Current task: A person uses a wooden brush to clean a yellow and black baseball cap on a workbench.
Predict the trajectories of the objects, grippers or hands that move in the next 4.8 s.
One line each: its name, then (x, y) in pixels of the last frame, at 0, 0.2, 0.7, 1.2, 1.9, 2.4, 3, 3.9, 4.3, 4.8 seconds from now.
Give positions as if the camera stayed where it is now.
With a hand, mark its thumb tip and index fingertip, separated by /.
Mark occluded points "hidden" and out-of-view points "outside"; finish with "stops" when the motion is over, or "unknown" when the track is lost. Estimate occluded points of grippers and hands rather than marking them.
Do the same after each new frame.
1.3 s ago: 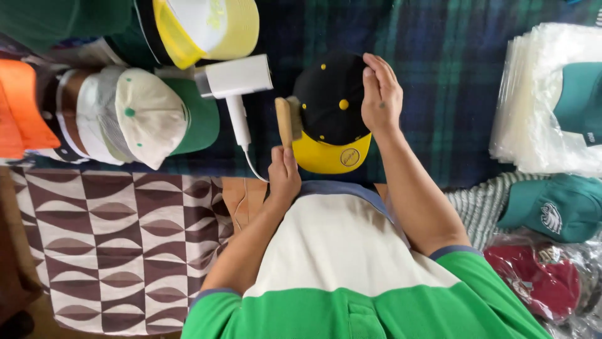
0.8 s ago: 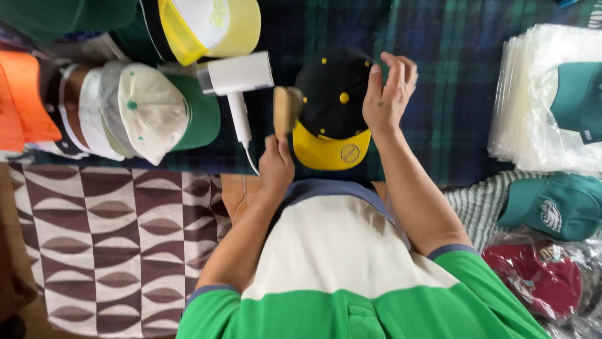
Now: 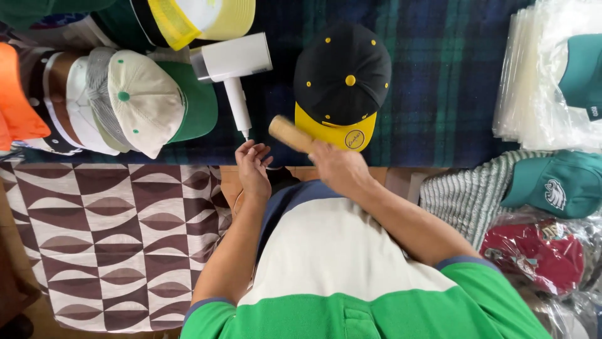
wooden brush: (301, 140) (306, 159) (342, 156) (342, 153) (385, 136) (341, 138) (413, 129) (380, 132) (404, 102) (392, 62)
left hand: (251, 151)/(251, 143) (253, 143)/(254, 135) (294, 119)/(301, 116) (300, 118)/(307, 120) (301, 117)/(307, 121) (300, 118)/(307, 123) (300, 116)/(306, 123) (301, 117)/(306, 123) (293, 115)/(292, 114) (335, 85)/(321, 55)
right hand: (315, 155)/(317, 153) (317, 164)/(324, 162) (353, 167)/(356, 158) (351, 159)/(353, 150) (390, 146)/(398, 140) (356, 144)/(361, 140) (414, 140)/(424, 139) (384, 148)/(393, 143) (407, 120)/(391, 130) (400, 82)/(399, 72)

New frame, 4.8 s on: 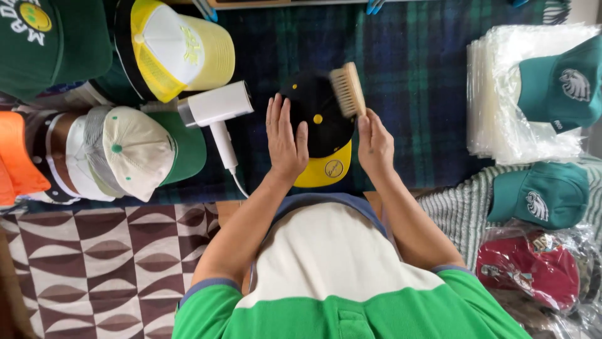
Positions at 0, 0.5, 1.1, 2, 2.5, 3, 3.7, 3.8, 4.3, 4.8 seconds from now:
wooden brush: (354, 101) (368, 116) (366, 130) (364, 80) (313, 94) (315, 61) (257, 150) (276, 140) (399, 121) (388, 128)
left hand: (303, 125)/(287, 101) (304, 127)/(281, 101) (302, 127)/(277, 100) (299, 125)/(285, 104) (313, 113)/(310, 129) (312, 57)/(300, 71) (254, 164)/(265, 165) (276, 159)/(285, 158) (269, 155)/(272, 149) (272, 126)/(271, 116)
right hand: (363, 117)/(362, 108) (378, 134)/(382, 119) (374, 142)/(369, 137) (371, 98)/(372, 92) (349, 128)/(349, 116) (355, 108)/(353, 93) (348, 120)/(350, 110) (317, 170)/(320, 136) (395, 141)/(405, 117) (358, 110)/(353, 103)

